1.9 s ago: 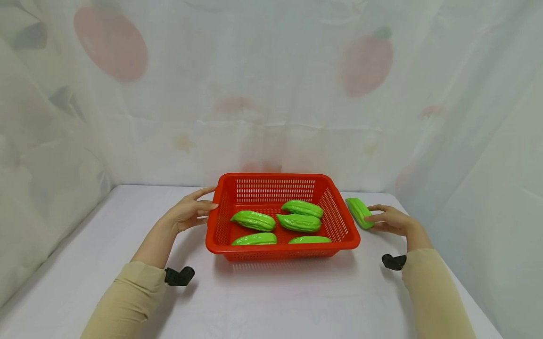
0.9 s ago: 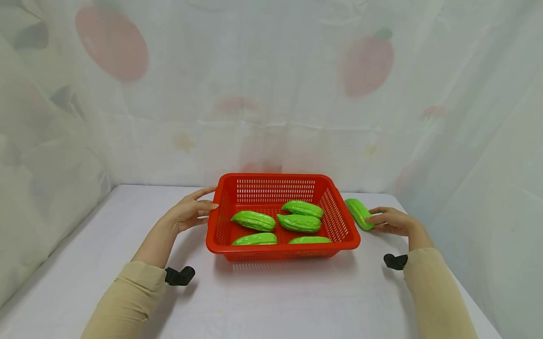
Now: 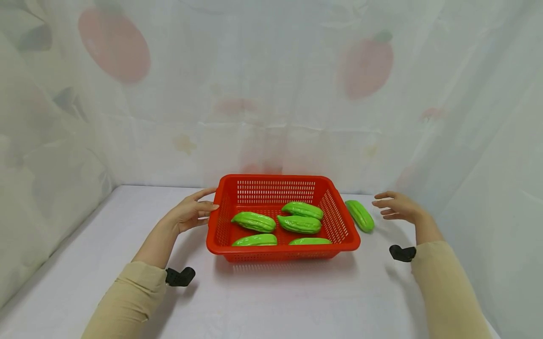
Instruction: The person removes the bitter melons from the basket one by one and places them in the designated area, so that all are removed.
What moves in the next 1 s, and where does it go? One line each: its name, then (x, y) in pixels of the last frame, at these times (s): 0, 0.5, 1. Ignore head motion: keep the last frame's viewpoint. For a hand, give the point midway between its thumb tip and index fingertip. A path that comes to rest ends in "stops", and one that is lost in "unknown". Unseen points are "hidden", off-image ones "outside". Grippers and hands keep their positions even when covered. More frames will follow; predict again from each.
right hand: (369, 201) (365, 182) (349, 171)

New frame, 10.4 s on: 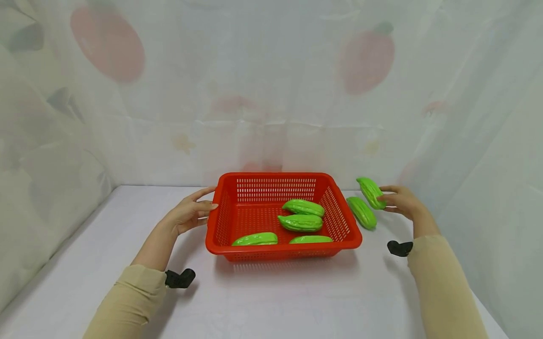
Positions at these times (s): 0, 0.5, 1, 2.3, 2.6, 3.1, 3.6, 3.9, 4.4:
green bitter melon: (371, 192) (379, 201) (380, 208) stops
right hand: (373, 194) (382, 202) (383, 207) (382, 210) (382, 210) (385, 205) (382, 184) (373, 174) (354, 166)

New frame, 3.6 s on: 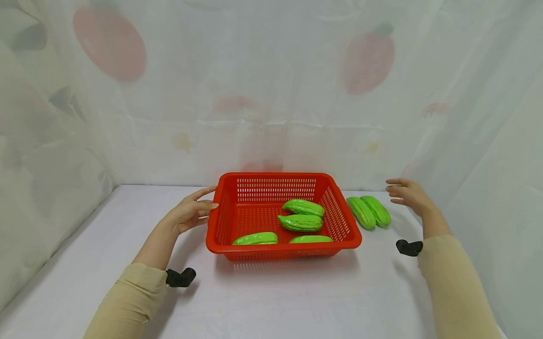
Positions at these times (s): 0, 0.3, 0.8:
right hand: (382, 185) (373, 174) (354, 166)

